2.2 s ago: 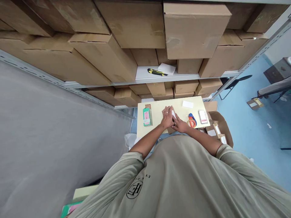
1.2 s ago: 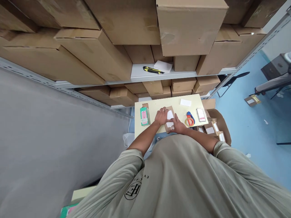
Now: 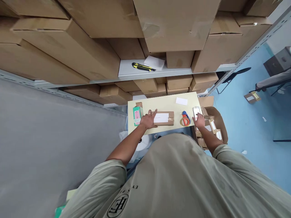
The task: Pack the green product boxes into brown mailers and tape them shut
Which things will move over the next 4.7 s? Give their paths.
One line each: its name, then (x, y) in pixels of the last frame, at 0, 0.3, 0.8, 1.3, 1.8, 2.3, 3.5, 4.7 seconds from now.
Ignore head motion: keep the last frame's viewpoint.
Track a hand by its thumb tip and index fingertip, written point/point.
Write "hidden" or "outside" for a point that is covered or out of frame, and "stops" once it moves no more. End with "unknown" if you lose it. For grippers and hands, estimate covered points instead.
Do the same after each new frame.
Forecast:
blue and orange tape dispenser: (185, 119) (185, 119) (185, 119) (185, 117) (187, 109) (167, 111) (162, 114) (166, 116)
left hand: (157, 126)/(156, 110) (161, 130)/(156, 114) (160, 128)/(155, 114) (160, 127)/(157, 114) (161, 126)/(160, 114) (161, 126)/(160, 113) (151, 115)/(149, 116) (157, 119)/(156, 120)
right hand: (193, 117)/(195, 115) (194, 116)/(196, 114) (193, 117)/(193, 115) (185, 120)/(188, 118) (189, 112)/(191, 109) (173, 115)/(168, 105) (171, 116)/(164, 107) (175, 116)/(168, 109)

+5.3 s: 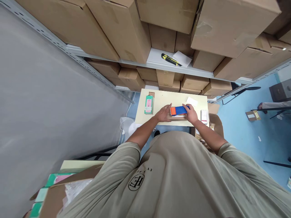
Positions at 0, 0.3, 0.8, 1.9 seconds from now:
blue and orange tape dispenser: (178, 111) (181, 111) (201, 109) (198, 111)
left hand: (172, 123)/(172, 104) (172, 121)/(172, 104) (166, 119)/(167, 104) (182, 118)/(186, 106)
right hand: (186, 113)/(181, 104) (189, 113)/(183, 104) (207, 111)/(205, 103) (204, 115)/(197, 107)

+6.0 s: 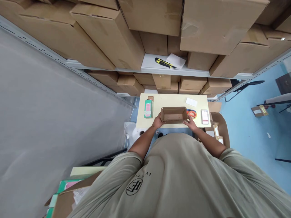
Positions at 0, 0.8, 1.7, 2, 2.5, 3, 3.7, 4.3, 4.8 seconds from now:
brown cardboard mailer box: (174, 115) (174, 115) (168, 119) (157, 128) (134, 162) (126, 179) (125, 177) (120, 181) (125, 177)
crumpled white paper: hidden hidden hidden hidden hidden hidden (71, 217) (122, 188) (127, 180)
left hand: (167, 122)/(162, 110) (149, 110)/(140, 108) (156, 125)/(153, 127) (145, 139)/(144, 141) outside/(101, 212) (107, 204)/(101, 193) outside outside unknown
right hand: (182, 122)/(186, 113) (189, 120)/(189, 118) (182, 117)/(182, 117) (172, 120)/(172, 121) (139, 150)/(140, 146) (129, 167)/(131, 161) (128, 161)/(129, 161) (124, 162)/(128, 162) (129, 160)/(131, 160)

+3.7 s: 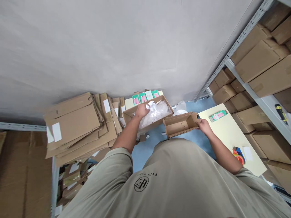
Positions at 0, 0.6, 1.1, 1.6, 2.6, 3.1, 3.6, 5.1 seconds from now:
brown cardboard mailer box: (181, 125) (180, 123) (182, 125) (181, 125) (189, 125) (222, 139) (229, 142) (239, 143)
green and pink product box: (218, 116) (218, 116) (218, 116) (218, 116) (218, 116) (218, 116) (218, 116) (240, 125)
crumpled white paper: (150, 106) (177, 127) (182, 127) (181, 127) (188, 127) (221, 140) (227, 141) (237, 141)
crumpled white paper: hidden hidden hidden hidden (193, 130) (224, 144) (229, 146) (239, 146)
left hand: (149, 110)/(150, 108) (171, 121)/(169, 112) unknown
right hand: (195, 122)/(195, 122) (196, 120)/(195, 122) (197, 123)/(196, 124) (197, 123)/(196, 126) (206, 131)/(203, 132) (233, 152)/(231, 153) (237, 152)/(234, 152) (280, 133)/(286, 130)

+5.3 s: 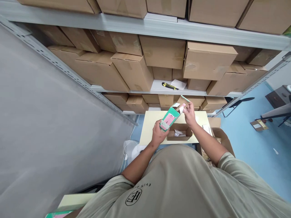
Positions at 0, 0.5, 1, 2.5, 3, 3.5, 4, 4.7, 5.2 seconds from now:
green and pink product box: (170, 119) (172, 120) (175, 120) (180, 134) (177, 138) (176, 137) (176, 137) (177, 134) (175, 133)
left hand: (167, 129)/(163, 120) (169, 130)/(165, 121) (172, 130)/(170, 121) (177, 135)/(176, 129) (168, 133)/(165, 131) (167, 138)/(165, 136) (165, 136)/(165, 137) (167, 132)/(164, 130) (165, 134)/(161, 133)
right hand: (183, 108)/(184, 98) (182, 110)/(177, 106) (182, 117)/(180, 109) (189, 132)/(188, 129) (187, 134)/(188, 134) (205, 132)/(205, 130) (205, 135)/(205, 133) (188, 131)/(188, 128) (187, 130)/(185, 130)

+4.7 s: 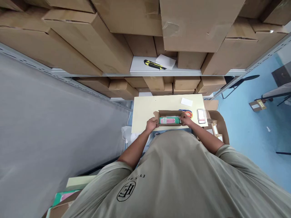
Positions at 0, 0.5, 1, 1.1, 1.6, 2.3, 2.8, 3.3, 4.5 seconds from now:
brown cardboard mailer box: (170, 119) (168, 118) (144, 141) (138, 153) (96, 203) (84, 202) (85, 194) (81, 197) (87, 204)
green and pink product box: (170, 121) (168, 120) (149, 140) (144, 150) (112, 188) (106, 183) (106, 179) (100, 182) (106, 186)
clear crumpled plastic wrap: hidden hidden hidden hidden hidden hidden (87, 202) outside (98, 188)
left hand: (157, 120)/(155, 117) (154, 122)/(151, 121) (137, 155)/(136, 162) (128, 166)/(128, 175) outside (96, 206)/(102, 201) (82, 205)/(80, 202) outside outside
right hand: (179, 117)/(180, 114) (179, 117)/(177, 116) (158, 126)/(157, 125) (151, 131)/(151, 131) (115, 169)/(114, 167) (108, 168)/(107, 163) (110, 162)/(109, 159) (103, 163)/(103, 160) (107, 168)/(109, 164)

